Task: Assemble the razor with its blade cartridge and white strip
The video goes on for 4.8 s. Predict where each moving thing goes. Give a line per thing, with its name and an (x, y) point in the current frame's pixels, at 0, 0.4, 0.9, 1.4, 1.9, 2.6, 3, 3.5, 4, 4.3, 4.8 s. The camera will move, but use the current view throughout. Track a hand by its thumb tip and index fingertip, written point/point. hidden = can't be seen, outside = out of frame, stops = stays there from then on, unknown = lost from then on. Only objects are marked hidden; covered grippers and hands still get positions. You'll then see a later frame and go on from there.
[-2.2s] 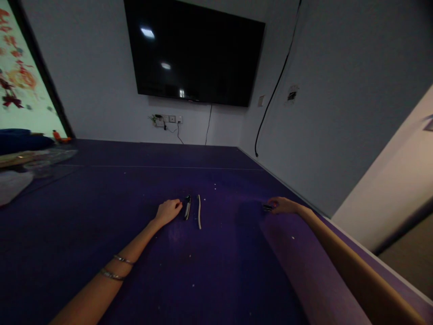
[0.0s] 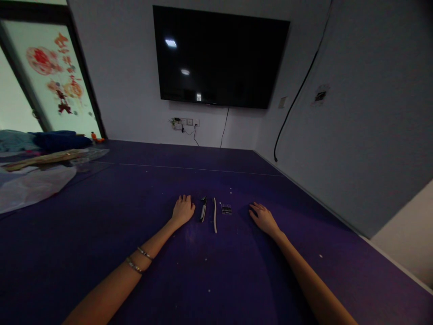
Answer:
black and silver razor handle: (203, 210) (203, 210) (204, 210) (205, 209) (199, 201) (189, 197) (190, 198) (191, 197) (194, 194) (200, 197) (205, 198)
small black razor cap: (204, 200) (204, 200) (204, 199) (206, 200) (200, 191) (193, 193) (195, 193) (194, 194) (170, 180) stops
left hand: (192, 204)/(190, 198) (193, 204)/(191, 199) (201, 202)/(199, 202) (207, 205)/(204, 205) (201, 192)/(199, 199) (192, 190)/(194, 197) (194, 191)/(193, 198) (193, 192)/(193, 199) (196, 188)/(199, 195) (203, 192)/(206, 194) (211, 195)/(209, 196)
right hand: (250, 211)/(250, 205) (251, 211)/(250, 205) (250, 211)/(250, 205) (250, 211)/(250, 205) (251, 211)/(250, 205) (251, 211)/(250, 205) (251, 211)/(250, 205) (250, 211)/(250, 206) (251, 211)/(250, 205) (250, 211)/(250, 205) (242, 206)/(242, 209)

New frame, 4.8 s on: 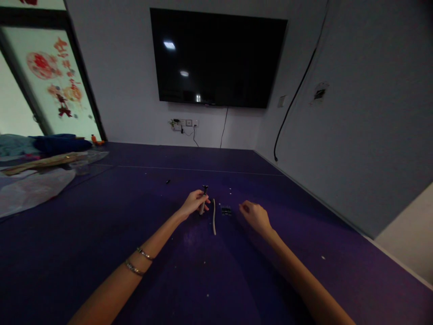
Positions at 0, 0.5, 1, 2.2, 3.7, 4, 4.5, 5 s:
black and silver razor handle: (204, 200) (206, 201) (208, 200) (211, 202) stops
curved white strip: (214, 217) (214, 216) (226, 188) (229, 195) (232, 196) (231, 196) (230, 201) (234, 197)
left hand: (210, 196)/(208, 197) (212, 201)/(208, 199) (215, 204)/(209, 202) (219, 207)/(213, 204) stops
right hand: (241, 207)/(242, 210) (211, 219)/(216, 222) (239, 195)/(235, 194) (244, 197)/(240, 195) (246, 201)/(242, 198) stops

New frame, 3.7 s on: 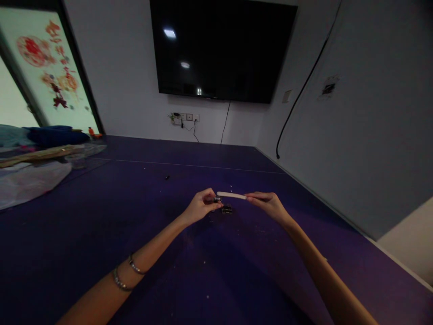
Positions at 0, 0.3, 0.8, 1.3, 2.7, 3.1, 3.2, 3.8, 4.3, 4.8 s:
black and silver razor handle: (212, 200) (213, 201) (211, 202) (213, 201) (207, 196) (208, 193) (206, 193) (210, 193) stops
curved white strip: (233, 195) (233, 195) (231, 200) (235, 195) (257, 178) (248, 187) (245, 196) (225, 212) (224, 217) (227, 214)
left hand: (223, 207)/(214, 202) (223, 207)/(215, 203) (223, 209)/(216, 205) (222, 207)/(214, 203) (214, 194)/(209, 193) (213, 193)/(213, 196) (206, 188)/(212, 195) (212, 193)/(214, 197) (213, 194)/(214, 198) (213, 196)/(215, 200)
right hand: (249, 200)/(244, 197) (247, 200)/(243, 197) (248, 201)/(243, 198) (251, 200)/(246, 197) (257, 188)/(253, 185) (249, 194)/(249, 193) (243, 200)/(246, 201) (226, 216)/(225, 230) (225, 220)/(224, 235) (226, 219)/(226, 233)

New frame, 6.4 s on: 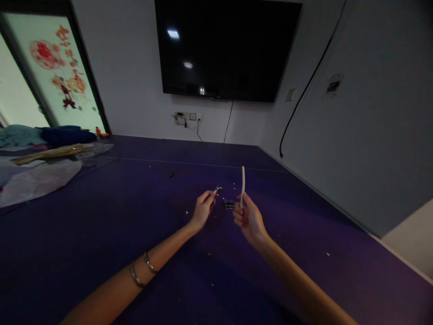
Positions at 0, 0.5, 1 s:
curved white strip: (243, 187) (242, 190) (232, 194)
right hand: (243, 194)/(240, 201) (248, 198)/(246, 203) (241, 202)/(241, 208)

